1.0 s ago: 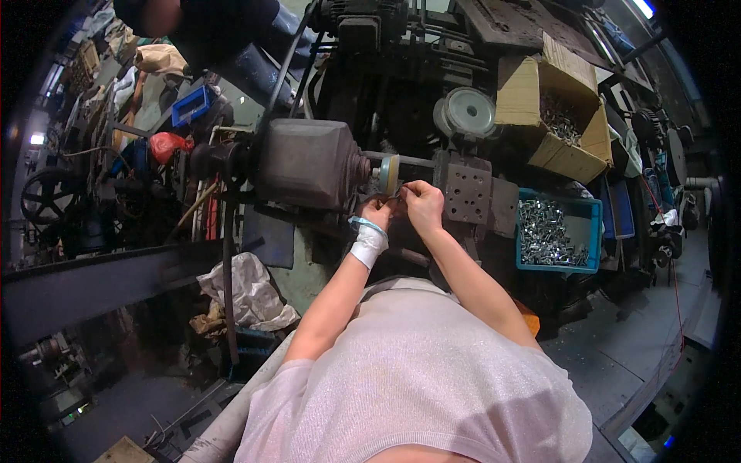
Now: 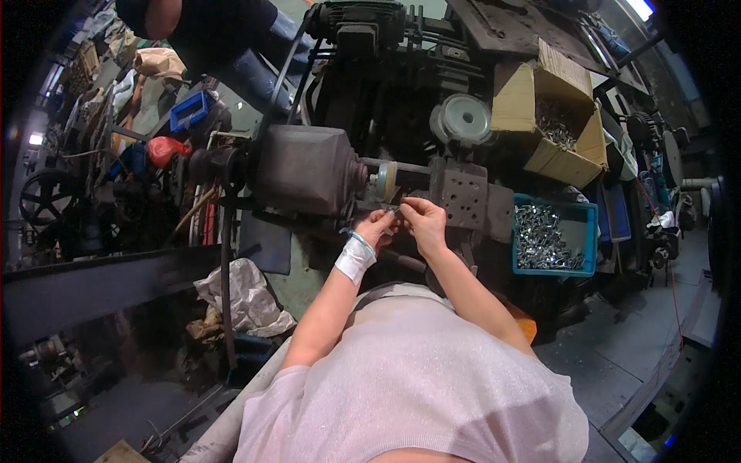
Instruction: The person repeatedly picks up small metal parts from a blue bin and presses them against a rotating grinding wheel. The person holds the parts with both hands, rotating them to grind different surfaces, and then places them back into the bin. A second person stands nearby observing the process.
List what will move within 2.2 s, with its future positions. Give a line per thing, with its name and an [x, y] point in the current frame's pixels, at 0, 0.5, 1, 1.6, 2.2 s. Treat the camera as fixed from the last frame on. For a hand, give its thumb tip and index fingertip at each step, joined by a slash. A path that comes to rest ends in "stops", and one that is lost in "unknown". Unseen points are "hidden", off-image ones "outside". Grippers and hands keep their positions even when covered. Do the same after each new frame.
small shiny metal part: [395, 210] [392, 202] [398, 209] [382, 226] [397, 226]
left hand: [390, 210]/[393, 216] [393, 205]/[388, 204] [386, 207]/[392, 211] [368, 212]/[391, 214] [398, 228]/[396, 225]
right hand: [403, 205]/[402, 201] [402, 196]/[400, 194] [410, 200]/[407, 200] [390, 236]/[392, 229] [406, 213]/[402, 216]

